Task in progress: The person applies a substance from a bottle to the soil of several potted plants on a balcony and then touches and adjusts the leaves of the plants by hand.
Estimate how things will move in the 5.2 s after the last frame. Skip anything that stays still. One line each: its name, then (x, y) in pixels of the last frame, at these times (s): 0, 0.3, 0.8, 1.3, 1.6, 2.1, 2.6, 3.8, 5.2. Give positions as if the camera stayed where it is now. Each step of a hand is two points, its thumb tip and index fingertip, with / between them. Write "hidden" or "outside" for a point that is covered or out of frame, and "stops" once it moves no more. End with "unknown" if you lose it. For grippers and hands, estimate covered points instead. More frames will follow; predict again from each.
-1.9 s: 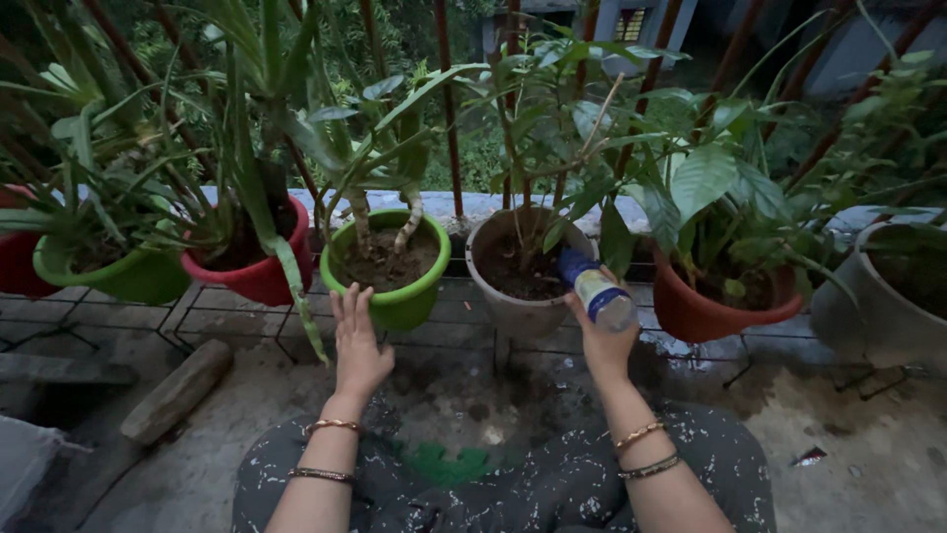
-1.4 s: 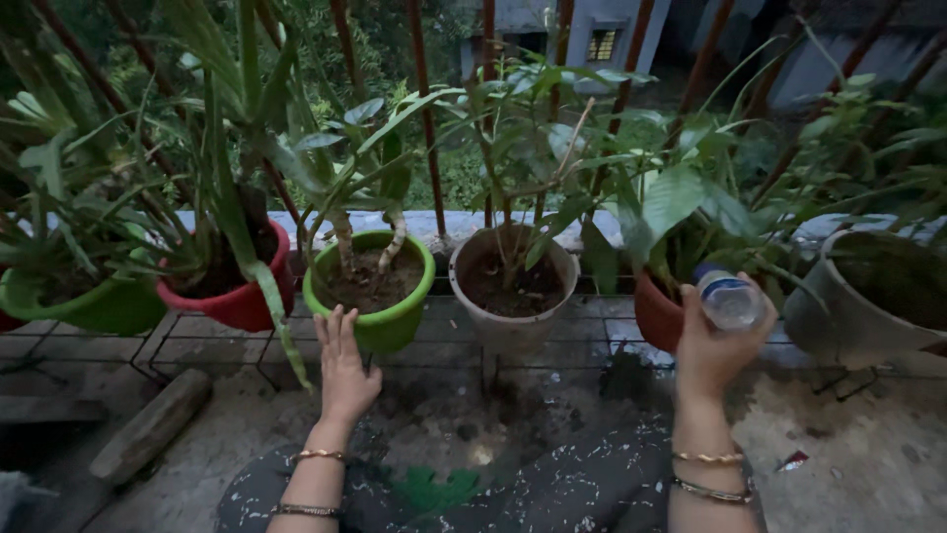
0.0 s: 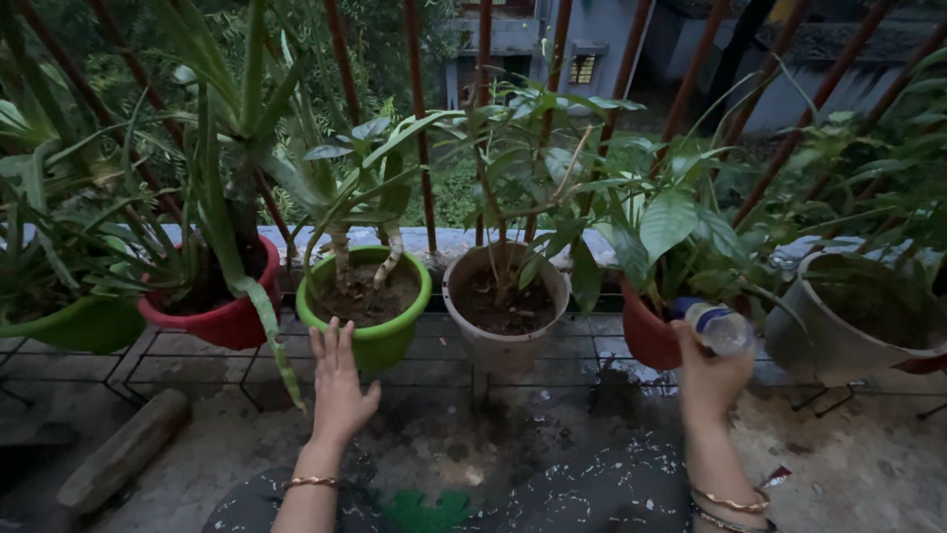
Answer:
clear plastic bottle with blue cap: (713, 324) (721, 327) (728, 328) (721, 326) (709, 329) (711, 335) (749, 321) (722, 337) (707, 339)
left hand: (376, 383)/(348, 322) (376, 384)/(348, 321) (375, 384)/(349, 322) (376, 382)/(350, 320) (376, 379)/(350, 320) (374, 381)/(349, 319) (362, 376)/(351, 320) (334, 329)/(334, 318) (356, 373)/(332, 313)
right hand: (679, 321)/(715, 317) (688, 322)/(728, 321) (687, 322)/(728, 318) (684, 325)/(730, 318) (679, 329)/(722, 310) (687, 335)/(729, 315) (708, 320)/(756, 321) (685, 332)/(736, 328) (675, 337)/(724, 320)

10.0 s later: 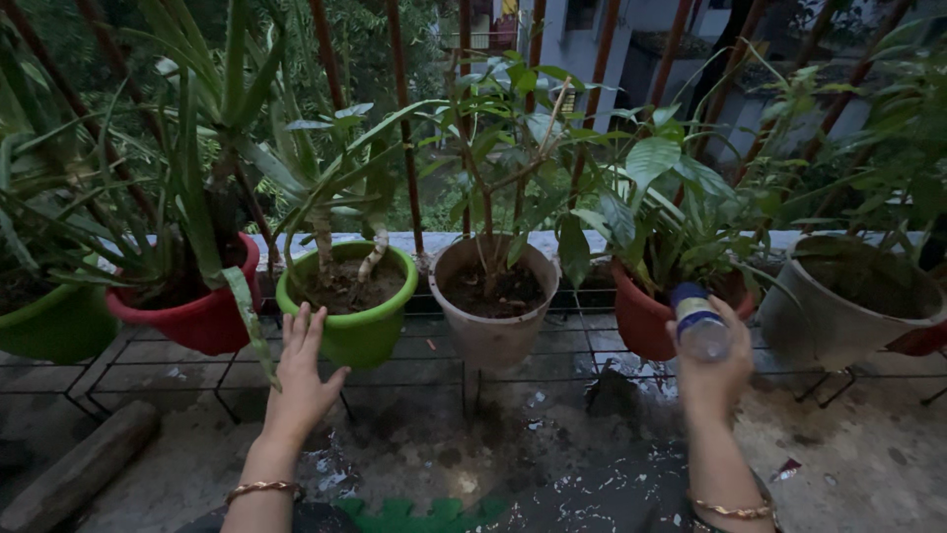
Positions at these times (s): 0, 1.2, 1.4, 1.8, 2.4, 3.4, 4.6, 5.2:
clear plastic bottle with blue cap: (698, 323) (781, 348) (783, 384) (779, 458) (773, 470) (785, 459) stops
left hand: (344, 370)/(322, 306) (346, 375)/(315, 311) (356, 381)/(337, 324) (449, 418)/(462, 379) (465, 426)/(473, 400) stops
right hand: (671, 323)/(713, 304) (792, 340)/(757, 339) (819, 396)/(777, 372) (785, 454)/(772, 433) (782, 472)/(759, 461) (638, 285)/(643, 281) (677, 269)/(673, 270) (658, 285)/(659, 282)

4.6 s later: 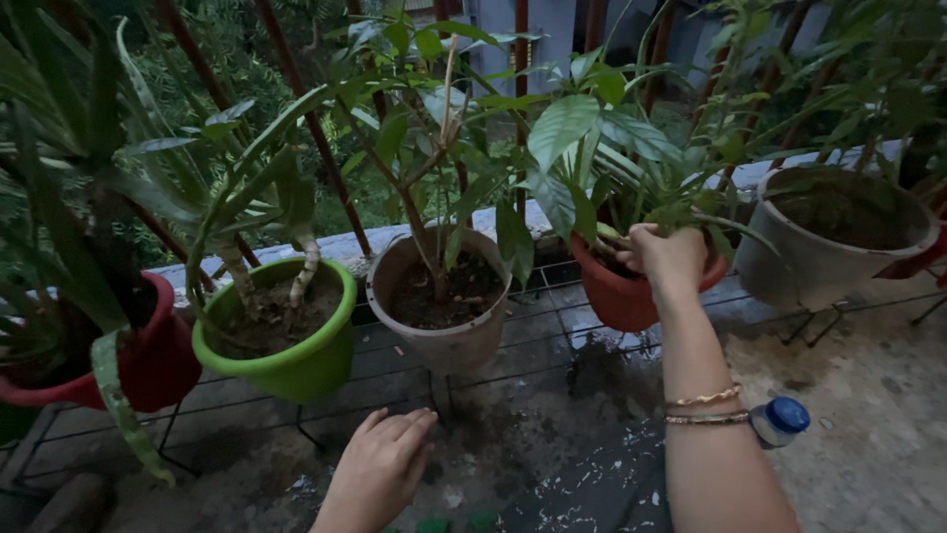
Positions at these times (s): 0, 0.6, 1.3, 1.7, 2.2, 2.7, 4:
left hand: (427, 452)/(432, 417) (426, 451)/(430, 416) (428, 452)/(435, 416) (432, 452)/(437, 416) (614, 252)/(611, 247) (619, 236)/(617, 245) (622, 236)/(618, 244)
right hand: (639, 228)/(636, 229) (623, 248)/(623, 245) (638, 234)/(637, 222) (629, 234)/(626, 232) (634, 241)/(635, 226) (643, 243)/(640, 236) (634, 249)/(635, 246)

